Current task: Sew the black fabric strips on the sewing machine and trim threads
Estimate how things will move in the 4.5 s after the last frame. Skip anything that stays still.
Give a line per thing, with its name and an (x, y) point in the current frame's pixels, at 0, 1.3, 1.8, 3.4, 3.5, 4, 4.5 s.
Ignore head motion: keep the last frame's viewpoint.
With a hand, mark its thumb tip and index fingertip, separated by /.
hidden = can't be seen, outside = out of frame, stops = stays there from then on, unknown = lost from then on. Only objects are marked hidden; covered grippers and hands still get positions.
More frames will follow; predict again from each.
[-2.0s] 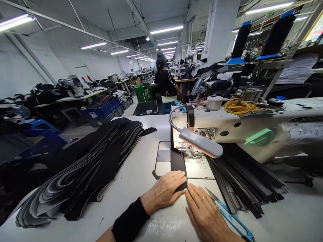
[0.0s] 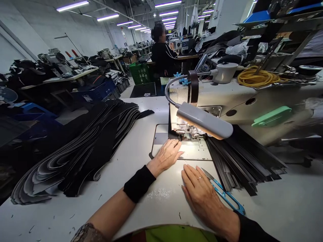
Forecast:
black fabric strip with zipper: (172, 130) (171, 130) (172, 130) (130, 164) (128, 163) (120, 176) (124, 183)
blue-handled thread snips: (222, 192) (222, 192) (222, 192) outside outside outside outside
left hand: (183, 152)/(182, 146) (182, 151)/(181, 143) (181, 149)/(179, 148) (128, 150)/(133, 149) (112, 151)/(119, 148) (106, 166)/(110, 166) (113, 170)/(119, 168)
right hand: (186, 184)/(181, 172) (186, 184)/(181, 172) (185, 185)/(180, 172) outside outside outside outside

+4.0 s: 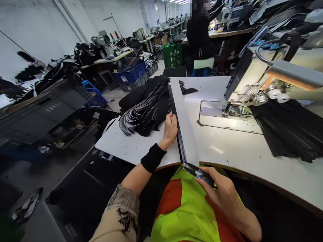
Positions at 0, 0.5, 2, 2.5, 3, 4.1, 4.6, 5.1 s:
blue-handled thread snips: (199, 174) (199, 172) hidden (222, 152) hidden (224, 150) stops
left hand: (173, 115)/(176, 116) (177, 120)/(180, 120) (100, 158)/(95, 154) (155, 105)/(153, 95) (142, 103)/(140, 105) (125, 111)/(126, 117) (124, 115)/(127, 118) unknown

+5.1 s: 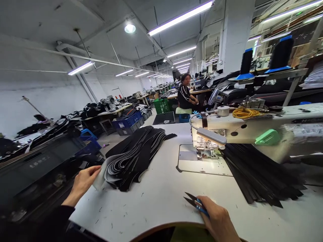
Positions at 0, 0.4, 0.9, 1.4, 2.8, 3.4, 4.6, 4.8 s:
black fabric strip with gray backing: hidden (130, 145) (120, 151) (177, 169) (187, 181) (190, 186) (178, 189) (178, 189)
narrow black zipper tape: hidden hidden hidden hidden hidden hidden (237, 218) (263, 198)
blue-handled thread snips: (197, 204) (199, 207) (206, 199) (208, 203) (205, 201) (236, 167) hidden hidden
right hand: (201, 204)/(197, 202) (203, 212)/(199, 204) (204, 202)/(200, 197) (198, 201)/(203, 220) (197, 202)/(195, 203) (237, 165)/(238, 163) unknown

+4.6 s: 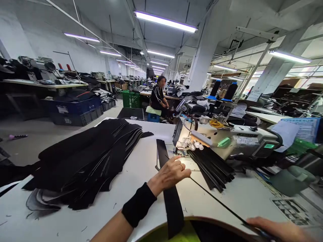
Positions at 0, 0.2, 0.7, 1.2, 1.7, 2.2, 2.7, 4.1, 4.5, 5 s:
black fabric strip with gray backing: (170, 192) (170, 192) (170, 192) (167, 177) (162, 182) (164, 183) (168, 189) (177, 187) stops
narrow black zipper tape: (222, 204) (242, 184) (255, 164) (196, 170) (181, 184) (181, 183) (183, 186) (185, 186) stops
blue-handled thread snips: hidden hidden hidden hidden (181, 181) (182, 190) (185, 191) (185, 187) stops
left hand: (188, 171)/(186, 172) (185, 164)/(180, 168) (217, 207)/(214, 210) (176, 174)/(174, 163) (169, 156)/(166, 148) (170, 161)/(167, 152) (170, 164)/(171, 158) (181, 162)/(179, 158) stops

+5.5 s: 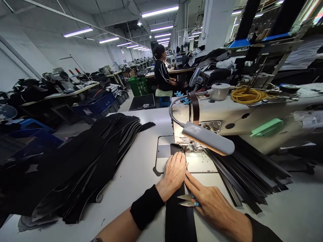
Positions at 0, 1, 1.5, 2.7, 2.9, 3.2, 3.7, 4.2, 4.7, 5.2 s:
black fabric strip with gray backing: (179, 194) (179, 198) (180, 194) (180, 171) (180, 163) (179, 160) (179, 160) (177, 150) (178, 150) (176, 144)
narrow black zipper tape: (189, 194) (192, 203) (192, 200) (188, 172) (187, 164) (186, 161) (187, 160) (185, 153) (186, 154) hidden
blue-handled thread snips: (190, 201) (197, 219) (197, 221) (200, 222) (198, 219) (198, 218) (199, 219) stops
left hand: (185, 163)/(184, 154) (185, 189)/(191, 180) (185, 186)/(191, 179) (186, 184)/(191, 177) (186, 184)/(191, 175) (184, 189)/(189, 174) (185, 188)/(192, 183) (177, 174)/(188, 166) (186, 174)/(188, 169) (188, 173)/(187, 162)
right hand: (199, 197)/(183, 177) (206, 211)/(187, 192) (206, 209)/(189, 193) (206, 207)/(189, 193) (200, 204)/(189, 192) (196, 203)/(189, 190) (196, 202)/(189, 189) (197, 203)/(190, 192) stops

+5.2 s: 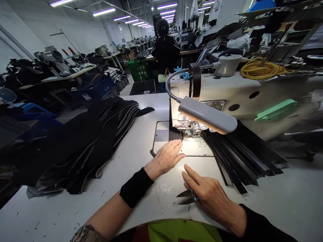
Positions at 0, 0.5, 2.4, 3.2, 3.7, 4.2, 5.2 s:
black fabric strip with gray backing: (173, 128) (173, 127) (130, 166) (128, 177) (135, 183) (137, 197) outside
narrow black zipper tape: hidden hidden hidden (119, 179) (126, 184) (128, 189) outside
blue-handled thread snips: (190, 197) (190, 197) hidden outside outside outside hidden
left hand: (184, 156)/(183, 145) (183, 154)/(183, 142) (138, 150)/(141, 149) (111, 157)/(116, 158) (121, 160)/(125, 162) (125, 165)/(130, 165) outside

